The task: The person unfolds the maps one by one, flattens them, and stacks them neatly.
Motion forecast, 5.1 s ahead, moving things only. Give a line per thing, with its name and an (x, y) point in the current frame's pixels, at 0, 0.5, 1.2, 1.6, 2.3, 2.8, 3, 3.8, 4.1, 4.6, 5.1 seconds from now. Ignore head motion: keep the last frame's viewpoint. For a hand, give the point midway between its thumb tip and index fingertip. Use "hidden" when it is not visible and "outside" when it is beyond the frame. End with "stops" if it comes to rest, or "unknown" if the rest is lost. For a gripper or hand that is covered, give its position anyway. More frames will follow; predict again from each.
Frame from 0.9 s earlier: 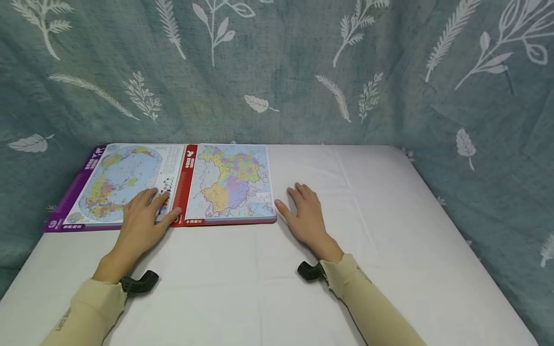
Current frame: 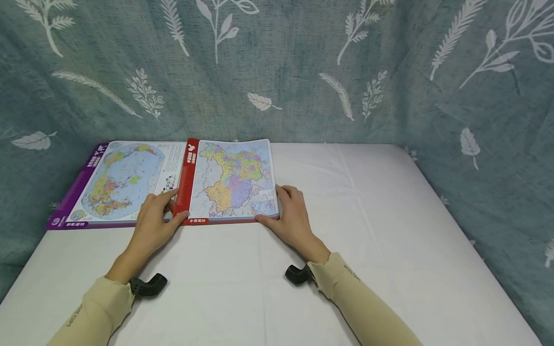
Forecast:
red-edged folding China map: (228, 181) (229, 179) (235, 175) (238, 173) (241, 173) (244, 171) (246, 170) (252, 168) (255, 168) (264, 168) (272, 169)
right hand: (274, 199) (278, 194) (288, 194) (293, 193) (300, 192) (304, 192) (308, 191) (320, 193) (326, 193) (338, 193) (348, 192)

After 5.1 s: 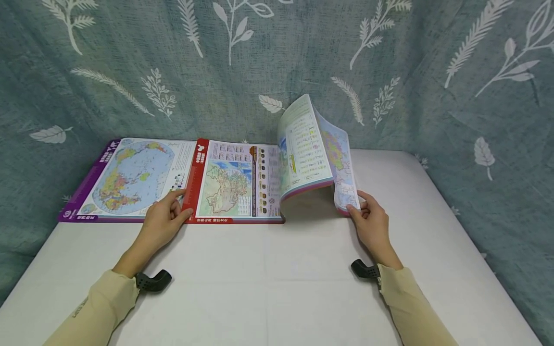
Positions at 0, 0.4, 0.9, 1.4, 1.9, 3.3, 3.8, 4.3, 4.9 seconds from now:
red-edged folding China map: (280, 171) (285, 170) (290, 171) (296, 173) (301, 174) (320, 184) stops
left hand: (200, 200) (200, 200) (199, 200) (200, 200) (200, 200) (199, 199) (201, 201) (197, 199) (182, 191)
right hand: (356, 198) (367, 199) (380, 199) (395, 199) (406, 200) (448, 211) (444, 210) (442, 209) (398, 197)

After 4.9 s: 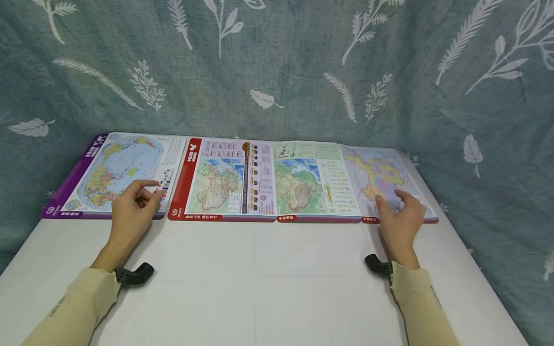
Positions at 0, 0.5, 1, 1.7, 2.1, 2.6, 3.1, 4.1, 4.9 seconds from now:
left hand: (171, 187) (160, 184) (147, 181) (125, 180) (118, 181) (104, 183) (89, 181) (81, 189) (89, 189)
right hand: (389, 194) (348, 194) (319, 193) (267, 194) (250, 193) (229, 193) (201, 202) (173, 211) (178, 206)

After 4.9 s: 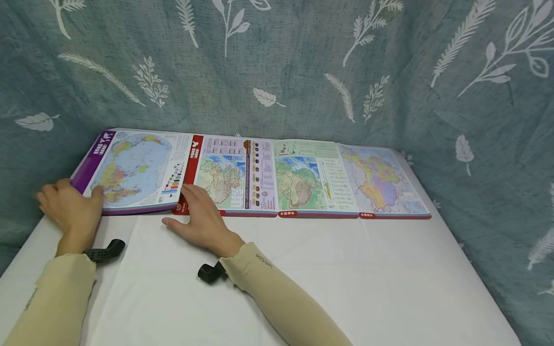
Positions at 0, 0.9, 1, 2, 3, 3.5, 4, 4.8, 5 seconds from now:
purple-edged folding world map: (130, 169) (153, 171) (154, 171) (180, 174) (197, 174) (206, 175) (215, 176) (221, 176) (222, 175)
left hand: (93, 184) (113, 184) (114, 184) (140, 186) (156, 188) (165, 190) (175, 192) (184, 194) (185, 193)
right hand: (183, 202) (202, 202) (203, 202) (228, 204) (245, 197) (255, 199) (263, 198) (270, 199) (270, 199)

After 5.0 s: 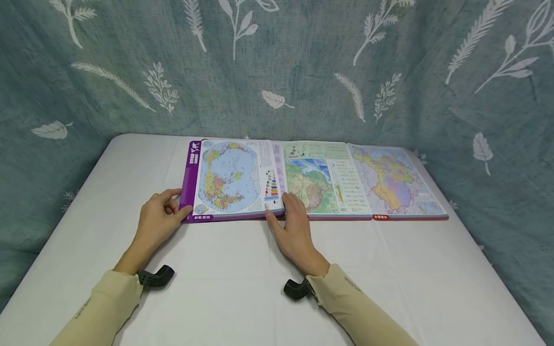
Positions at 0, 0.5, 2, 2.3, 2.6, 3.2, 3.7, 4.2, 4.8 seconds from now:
purple-edged folding world map: (232, 179) (234, 178) (238, 177) (238, 178) (239, 178) (239, 176) (243, 174) (251, 169) (256, 167)
right hand: (281, 202) (284, 202) (288, 207) (290, 207) (290, 206) (293, 202) (296, 199) (308, 193) (319, 191)

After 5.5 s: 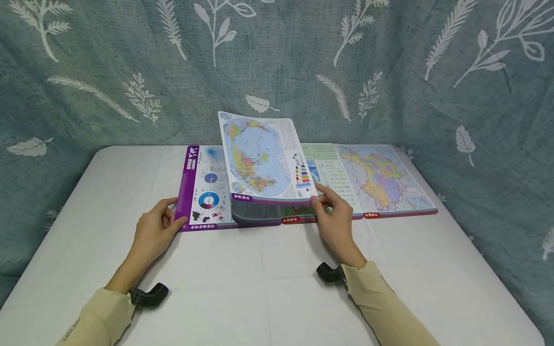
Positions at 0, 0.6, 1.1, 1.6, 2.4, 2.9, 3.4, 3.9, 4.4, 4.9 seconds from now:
purple-edged folding world map: (251, 171) (259, 171) (264, 171) (273, 170) (281, 170) (286, 170) (290, 172) (298, 172) (305, 174) (313, 177)
right hand: (319, 190) (330, 187) (339, 186) (349, 187) (362, 189) (371, 189) (384, 191) (403, 193) (419, 196) (431, 196)

